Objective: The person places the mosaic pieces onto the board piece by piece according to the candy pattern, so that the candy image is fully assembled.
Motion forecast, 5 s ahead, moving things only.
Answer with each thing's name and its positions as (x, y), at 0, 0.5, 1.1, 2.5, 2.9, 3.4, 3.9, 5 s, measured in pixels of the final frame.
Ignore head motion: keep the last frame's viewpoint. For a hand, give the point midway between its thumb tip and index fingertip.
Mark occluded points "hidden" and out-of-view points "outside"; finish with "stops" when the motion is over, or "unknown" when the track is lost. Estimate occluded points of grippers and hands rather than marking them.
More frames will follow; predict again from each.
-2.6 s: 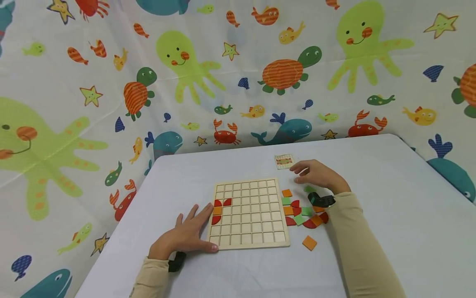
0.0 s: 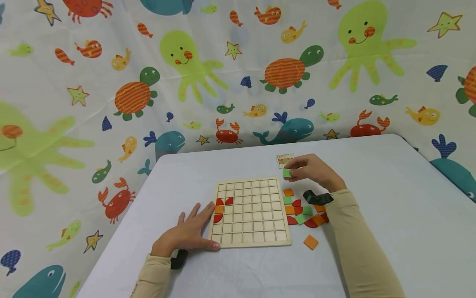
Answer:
green square tile: (287, 173) (282, 171) (274, 173) (245, 191) (238, 196) (232, 204) (229, 209) (228, 211)
right hand: (284, 170) (279, 170) (273, 171) (242, 190) (236, 195) (228, 203) (226, 207) (225, 210)

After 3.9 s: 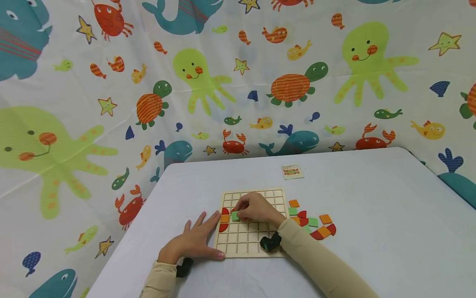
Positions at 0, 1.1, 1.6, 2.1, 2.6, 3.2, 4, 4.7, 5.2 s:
right hand: (232, 215) (231, 217) (231, 217) (233, 207) (255, 195) (295, 205) (296, 219) (303, 218) (294, 211)

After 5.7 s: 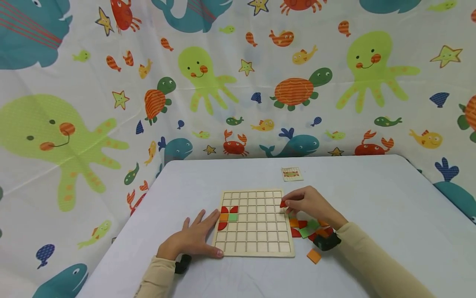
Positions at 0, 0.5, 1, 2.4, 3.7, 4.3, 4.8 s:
red quarter-circle tile: (283, 204) (265, 210) (247, 215) (232, 225) stops
right hand: (279, 203) (262, 209) (243, 214) (229, 224) (231, 225) (267, 202) (284, 199)

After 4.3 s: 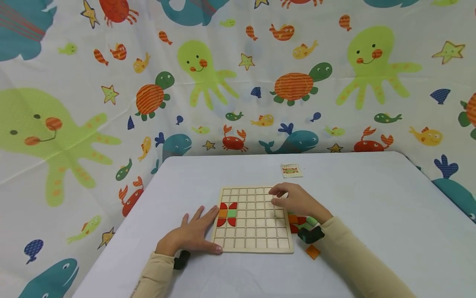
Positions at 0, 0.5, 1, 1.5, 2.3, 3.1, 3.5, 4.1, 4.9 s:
orange square tile: (291, 202) (291, 202) (291, 201) (291, 200) (292, 192) (277, 191) (267, 192) (251, 195) (242, 202)
right hand: (266, 198) (283, 196) (288, 202) (288, 202) (288, 191) (272, 190) (263, 191) (247, 194) (238, 200)

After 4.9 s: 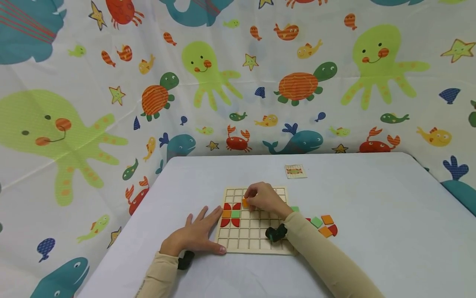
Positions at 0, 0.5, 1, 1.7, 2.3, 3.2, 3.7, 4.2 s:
right hand: (242, 201) (241, 205) (242, 205) (250, 194) (267, 196) (288, 208) stops

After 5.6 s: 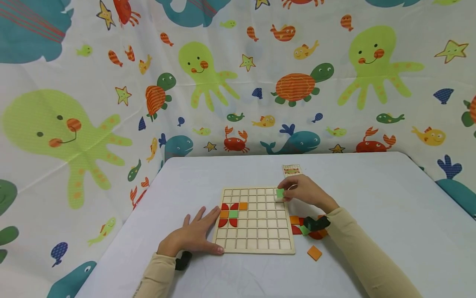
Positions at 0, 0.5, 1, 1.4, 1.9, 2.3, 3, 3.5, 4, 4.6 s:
green square tile: (280, 194) (268, 189) (258, 187) (253, 193) (245, 201) (242, 205) (239, 212) stops
right hand: (277, 192) (266, 189) (255, 187) (250, 192) (242, 201) (240, 204) (238, 210) (237, 212) (237, 213) (239, 209)

